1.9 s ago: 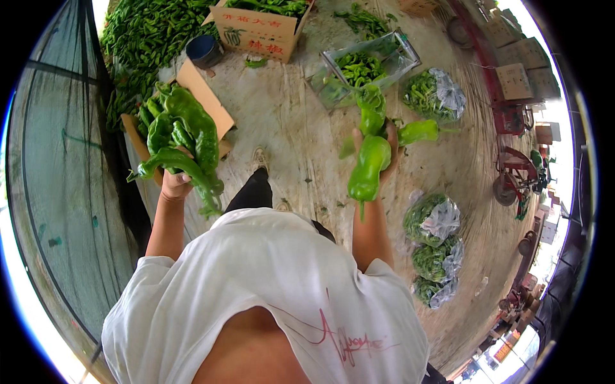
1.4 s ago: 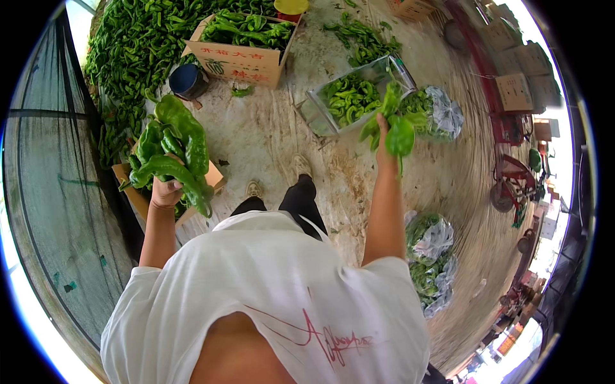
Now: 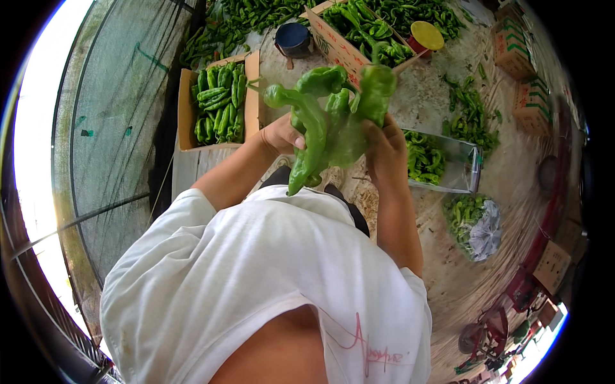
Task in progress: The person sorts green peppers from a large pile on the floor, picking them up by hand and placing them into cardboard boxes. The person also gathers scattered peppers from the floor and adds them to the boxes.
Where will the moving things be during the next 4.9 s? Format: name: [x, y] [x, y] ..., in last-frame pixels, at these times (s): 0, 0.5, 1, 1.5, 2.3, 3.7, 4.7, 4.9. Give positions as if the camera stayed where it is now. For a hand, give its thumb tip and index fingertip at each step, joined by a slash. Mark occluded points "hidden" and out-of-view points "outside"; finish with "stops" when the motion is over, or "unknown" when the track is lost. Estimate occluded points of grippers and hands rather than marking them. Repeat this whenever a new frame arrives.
bunch of long green peppers: [315, 120] [280, 116] [320, 116] [285, 104] [285, 106] [136, 223] [62, 121] [43, 130]
green pepper with a red end: [370, 106] [423, 147] [380, 154] [410, 149] [412, 171] hidden [221, 84] [221, 84]
left hand: [296, 145]/[325, 126] [261, 130]/[286, 113] [314, 135]/[340, 117] [286, 107]/[300, 86] [299, 136]/[302, 109] [134, 228]/[139, 214] [107, 170]/[103, 167] [126, 195]/[126, 198]
right hand: [369, 123]/[363, 107] [413, 151]/[413, 131] [349, 168]/[362, 139] [393, 165]/[374, 136] [355, 178]/[386, 136] [145, 167]/[148, 163] [70, 138]/[60, 121] [36, 126]/[27, 133]

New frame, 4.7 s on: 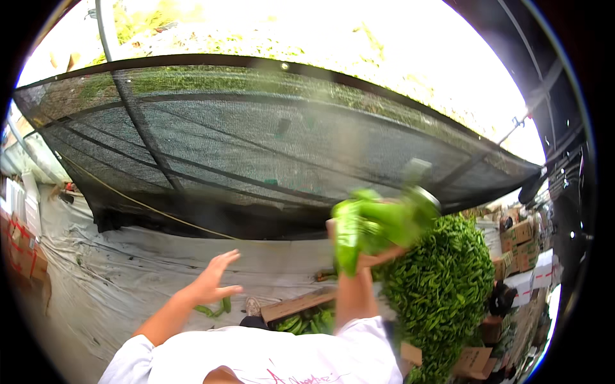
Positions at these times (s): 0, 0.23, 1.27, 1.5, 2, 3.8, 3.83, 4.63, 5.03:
bunch of long green peppers: [380, 223] [396, 140] hidden hidden hidden hidden hidden hidden hidden
left hand: [242, 296]/[237, 255] [196, 288]/[186, 271] [212, 325]/[210, 328] [213, 314]/[210, 320] [189, 306]/[197, 302] [225, 200]/[225, 197] [228, 203]/[228, 200] [284, 369]/[294, 364] [309, 377]/[318, 372]
right hand: [322, 229]/[381, 212] [401, 84]/[435, 70] [244, 325]/[243, 319] [232, 315]/[237, 306] [223, 304]/[227, 302] [319, 94]/[325, 82] [319, 117]/[322, 107] outside outside

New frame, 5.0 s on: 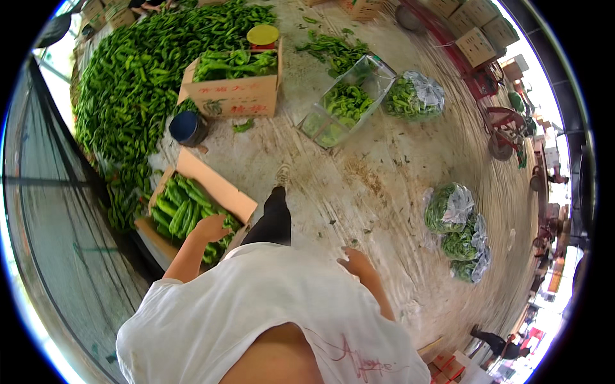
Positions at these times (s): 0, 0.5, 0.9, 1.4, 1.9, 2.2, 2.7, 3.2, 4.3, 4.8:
short pale green pepper: hidden hidden hidden hidden hidden hidden [341, 92] [341, 92] [339, 102] [347, 59]
left hand: [229, 229]/[224, 216] [291, 118]/[289, 110] [364, 113]/[361, 106] [380, 108]/[372, 101] [397, 81]/[389, 78] [407, 57]/[399, 56] [393, 55]/[390, 59] [371, 70]/[371, 76] [334, 97]/[337, 102] [344, 58]/[341, 58]
right hand: [339, 259]/[344, 247] [367, 251]/[370, 250] [390, 244]/[388, 247] [438, 126]/[437, 125] [445, 91]/[444, 91] [461, 113]/[460, 115] [414, 41]/[412, 42] [387, 41]/[384, 41] [372, 50]/[372, 50] [378, 54]/[377, 55]

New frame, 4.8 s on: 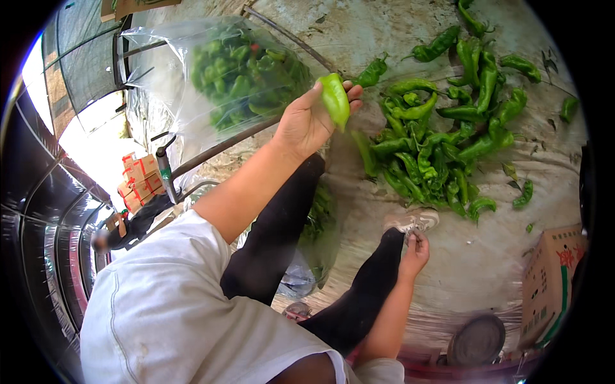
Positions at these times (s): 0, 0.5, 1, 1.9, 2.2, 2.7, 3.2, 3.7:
short pale green pepper: [334, 99] [354, 58] [333, 141] hidden hidden hidden hidden hidden
wrinkled dark green pepper: [371, 73] [368, 65] [347, 146] hidden hidden hidden hidden hidden
handful of green peppers: [428, 173] [428, 173] [428, 173] [435, 210] [407, 339] hidden [44, 262] [44, 203]
left hand: [320, 83]/[341, 80] [360, 77]/[352, 65] [350, 151]/[348, 141] [401, 247]/[432, 194] [344, 376]/[394, 350] unknown
right hand: [414, 235]/[416, 229] [462, 203]/[486, 197] [469, 204]/[483, 194] [403, 254]/[436, 224] [369, 344]/[414, 346] unknown

